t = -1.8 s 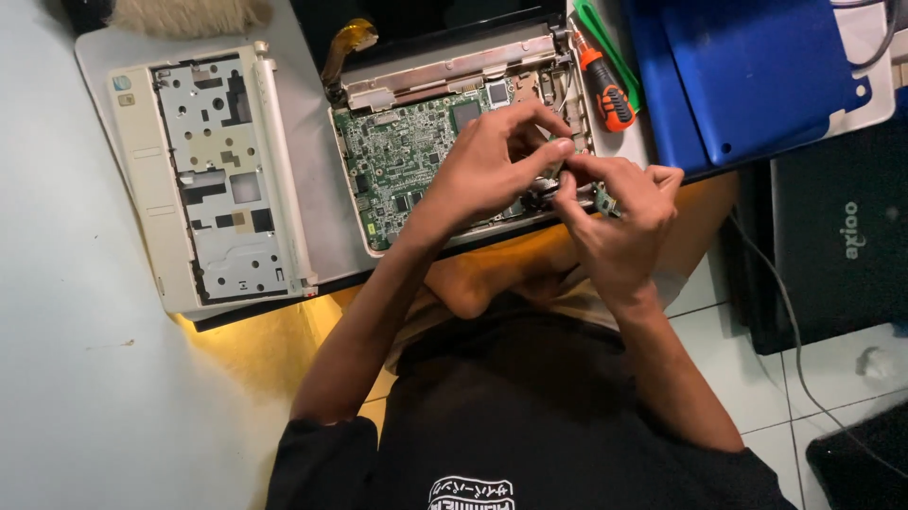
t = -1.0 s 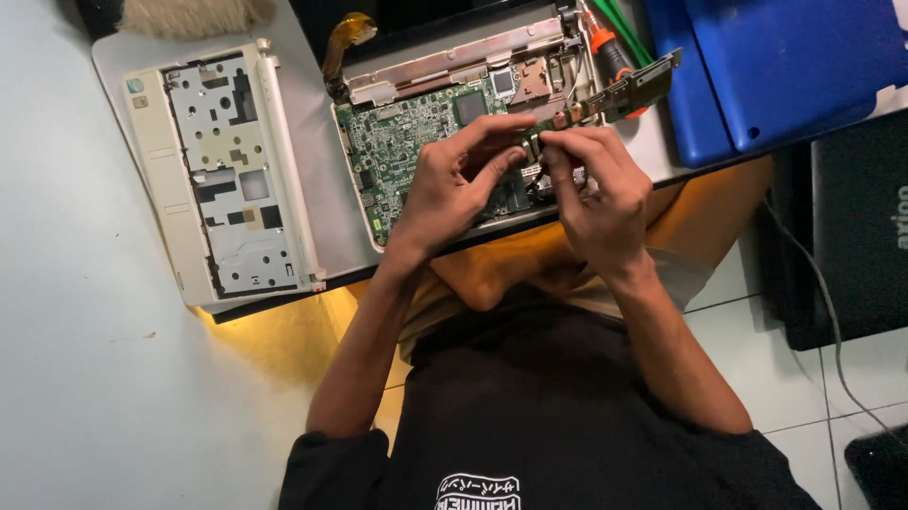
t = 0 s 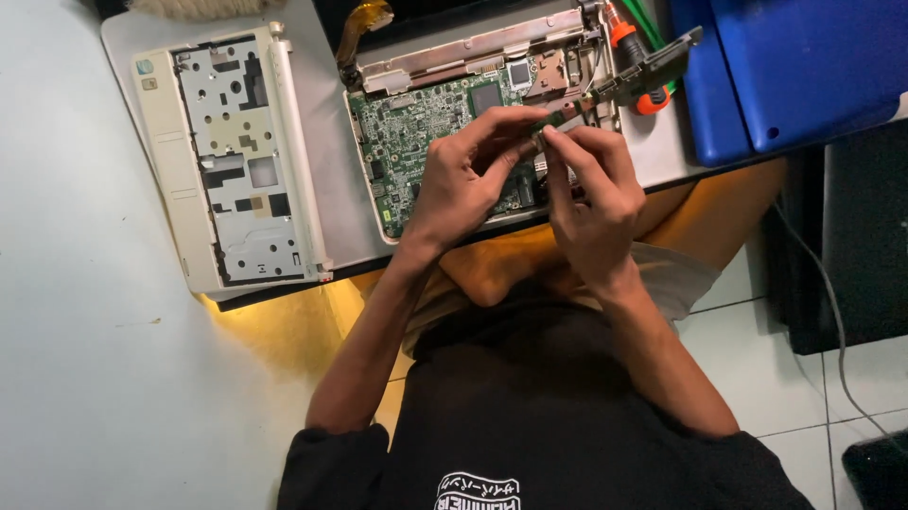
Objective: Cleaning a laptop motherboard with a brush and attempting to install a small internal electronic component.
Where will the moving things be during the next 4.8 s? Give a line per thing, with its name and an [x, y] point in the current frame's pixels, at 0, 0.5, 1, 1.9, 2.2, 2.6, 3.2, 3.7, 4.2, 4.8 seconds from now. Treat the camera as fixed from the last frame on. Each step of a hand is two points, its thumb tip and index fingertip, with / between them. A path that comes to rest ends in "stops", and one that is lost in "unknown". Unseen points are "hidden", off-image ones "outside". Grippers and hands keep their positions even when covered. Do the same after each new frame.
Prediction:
narrow green circuit board: [624, 85] [624, 95] [621, 91] [627, 102] [621, 98] [628, 102] [615, 86] [576, 103] [533, 96] [524, 117]
short black cable with white connector: [542, 159] [542, 160] [541, 162] [543, 167] [539, 168] [543, 167] [542, 165] [566, 186] [584, 188] [573, 174]
left hand: [533, 144]/[551, 111] [525, 148]/[545, 118] [527, 146]/[543, 119] [527, 149]/[547, 123] [528, 150]/[548, 124] [526, 154]/[549, 127] [524, 150]/[542, 124] [506, 128]/[520, 114] [519, 112]/[515, 68] [557, 41]/[561, 6]
right hand: [555, 144]/[548, 125] [556, 144]/[551, 132] [555, 145]/[551, 137] [556, 146]/[551, 136] [558, 150]/[549, 136] [563, 148]/[552, 135] [557, 143]/[549, 136] [569, 182]/[582, 154] [583, 192]/[608, 177] [590, 184]/[575, 162]

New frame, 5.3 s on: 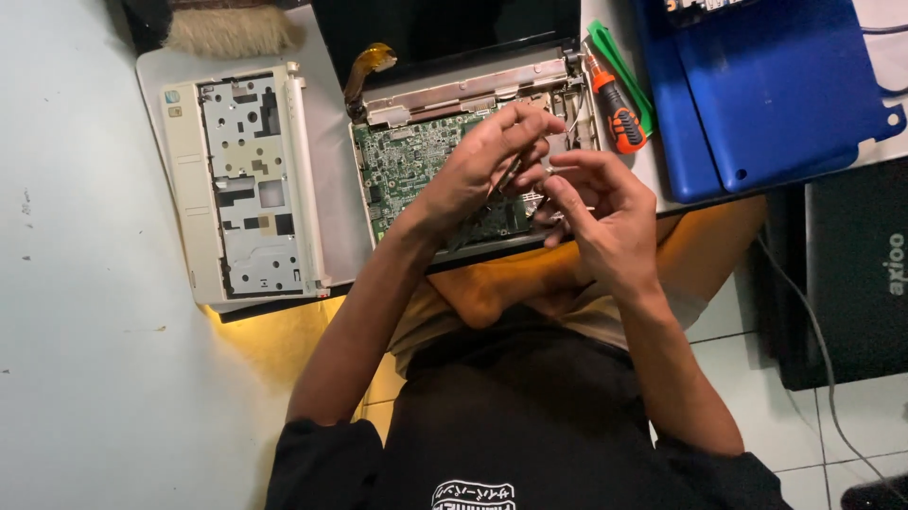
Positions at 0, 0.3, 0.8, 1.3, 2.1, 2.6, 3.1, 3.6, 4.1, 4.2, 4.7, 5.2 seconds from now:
narrow green circuit board: [499, 184] [491, 205] [468, 123] [512, 128] [539, 119] [547, 121] [548, 123] [556, 121] [555, 119] [562, 126] [569, 124] [569, 125]
short black cable with white connector: [548, 198] [542, 198] [541, 203] [532, 192] [518, 193] [523, 191] [522, 191] [516, 189] stops
left hand: [526, 109]/[561, 129] [504, 122]/[543, 119] [408, 87]/[433, 45] [440, 163]/[451, 136] [495, 172]/[495, 139] [509, 184]/[503, 146] [508, 187]/[501, 151] [498, 182]/[497, 165] [498, 182]/[490, 176] [500, 183]/[491, 179] [505, 181]/[487, 188] [498, 179]/[478, 191]
right hand: [551, 182]/[554, 161] [551, 180]/[553, 171] [546, 188]/[550, 184] [532, 179]/[536, 175] [521, 182]/[523, 169] [522, 177]/[524, 167] [520, 171]/[519, 164] [518, 174]/[508, 170] [521, 172]/[509, 171] [520, 176]/[511, 173] [531, 172]/[511, 167] [528, 167]/[513, 168]

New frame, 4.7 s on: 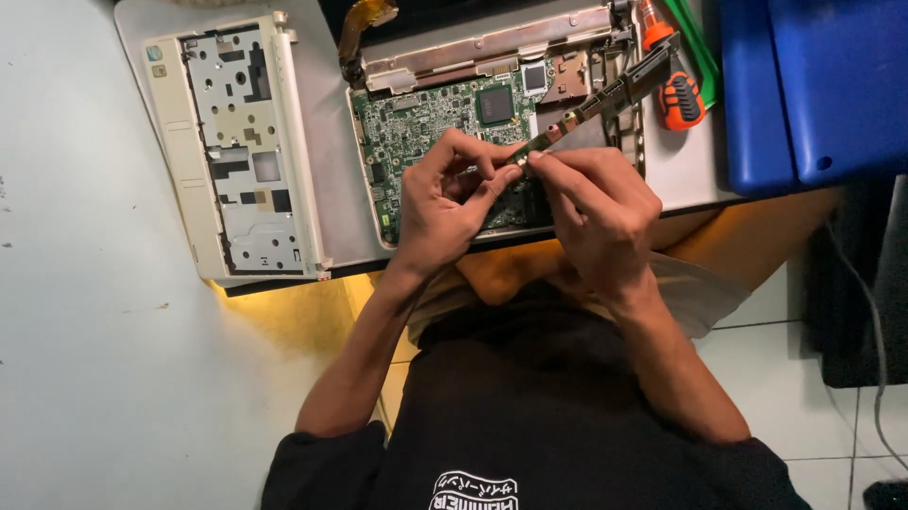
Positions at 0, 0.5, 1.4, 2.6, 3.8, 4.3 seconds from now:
narrow green circuit board: [602, 102] [602, 102] [598, 118] [609, 118] [614, 95] [612, 80]
short black cable with white connector: [531, 170] [531, 169] [534, 180] [581, 209] stops
left hand: [520, 167]/[498, 177] [513, 164]/[487, 178] [512, 167]/[470, 193] [577, 223]/[594, 185] [575, 229]/[587, 198] [567, 226]/[581, 196]
right hand: [551, 158]/[527, 154] [547, 154]/[529, 156] [541, 170]/[530, 167] [613, 138]/[628, 91] [575, 87]/[633, 36] [574, 78]/[631, 37]

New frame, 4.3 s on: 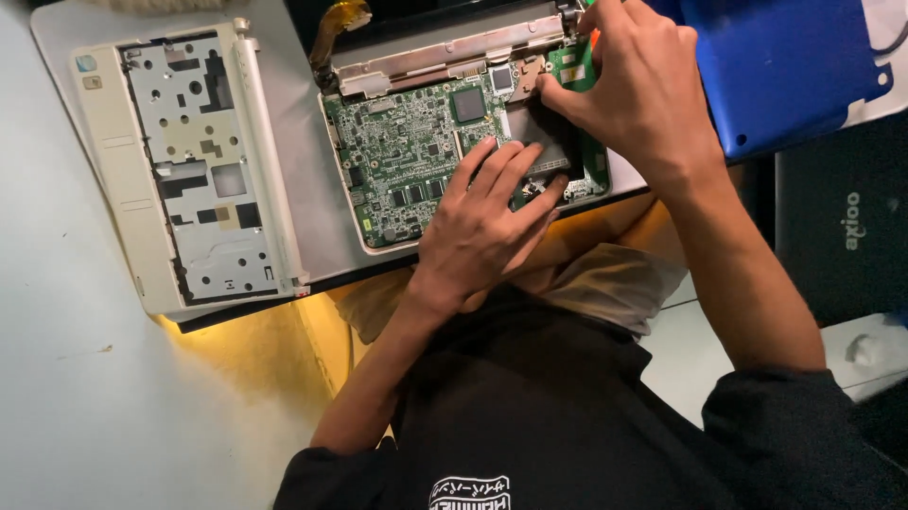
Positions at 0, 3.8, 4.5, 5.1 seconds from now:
narrow green circuit board: [572, 74] [586, 159] [589, 163] [592, 167]
left hand: [550, 207]/[560, 177] [547, 194]/[587, 189] [549, 196]/[581, 192] [547, 199]/[575, 185]
right hand: [537, 74]/[586, 35] [529, 54]/[584, 46] unknown

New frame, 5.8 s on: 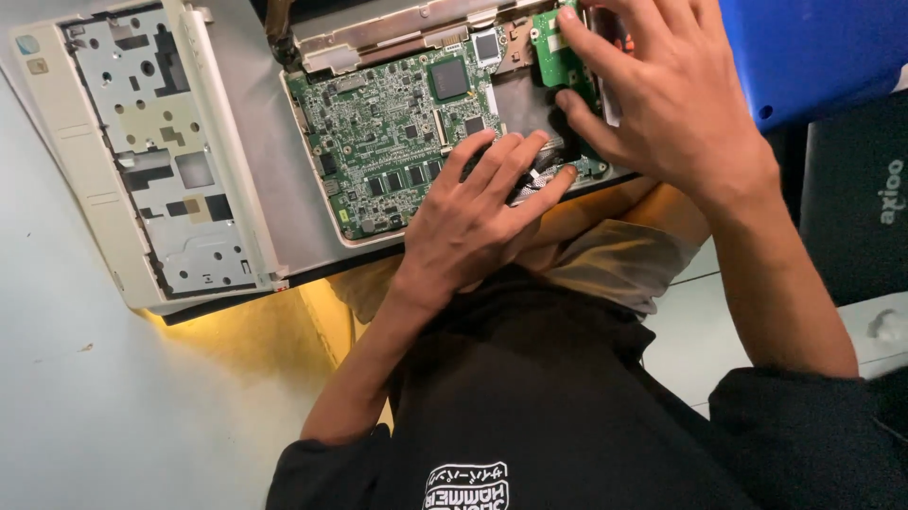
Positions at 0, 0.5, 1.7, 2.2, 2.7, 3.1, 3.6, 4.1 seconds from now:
narrow green circuit board: [567, 74] [568, 69] [574, 64] [563, 60] [571, 74] [567, 67] [593, 61] [618, 76]
left hand: [535, 187]/[569, 163] [542, 200]/[566, 154] [512, 103]/[543, 14] [517, 103]/[532, 20] [518, 96]/[541, 12] [517, 97]/[515, 25] [520, 106]/[520, 49] [533, 126]/[561, 70]
right hand: [560, 90]/[565, 12] [557, 83]/[559, 12] [572, 89]/[580, 6] [557, 112]/[571, 24] [573, 84]/[578, 4] [561, 82]/outside [562, 86]/outside [591, 90]/outside

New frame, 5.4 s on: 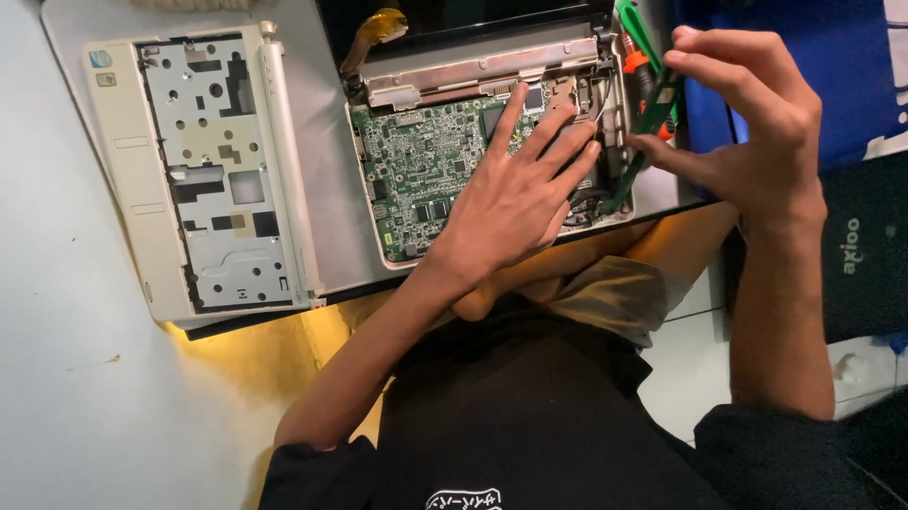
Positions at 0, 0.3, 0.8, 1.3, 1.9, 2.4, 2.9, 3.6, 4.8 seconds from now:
narrow green circuit board: [651, 122] [652, 121] [645, 115] [621, 122] [610, 129] [615, 126] [614, 127] [609, 132] [606, 131]
left hand: [571, 199]/[596, 145] [562, 202]/[594, 152] [568, 201]/[596, 157] [569, 202]/[600, 158] [601, 212]/[600, 157] [603, 210]/[600, 165] [611, 203]/[598, 177] [611, 203]/[606, 165] [592, 185]/[594, 142]
right hand: [630, 135]/[672, 56] [633, 133]/[672, 56] [628, 127]/[646, 52] [614, 132]/[608, 55] [603, 131]/[592, 69] [603, 138]/[602, 70] [592, 137]/[591, 85] [622, 175]/[601, 92] [616, 196]/[594, 71]

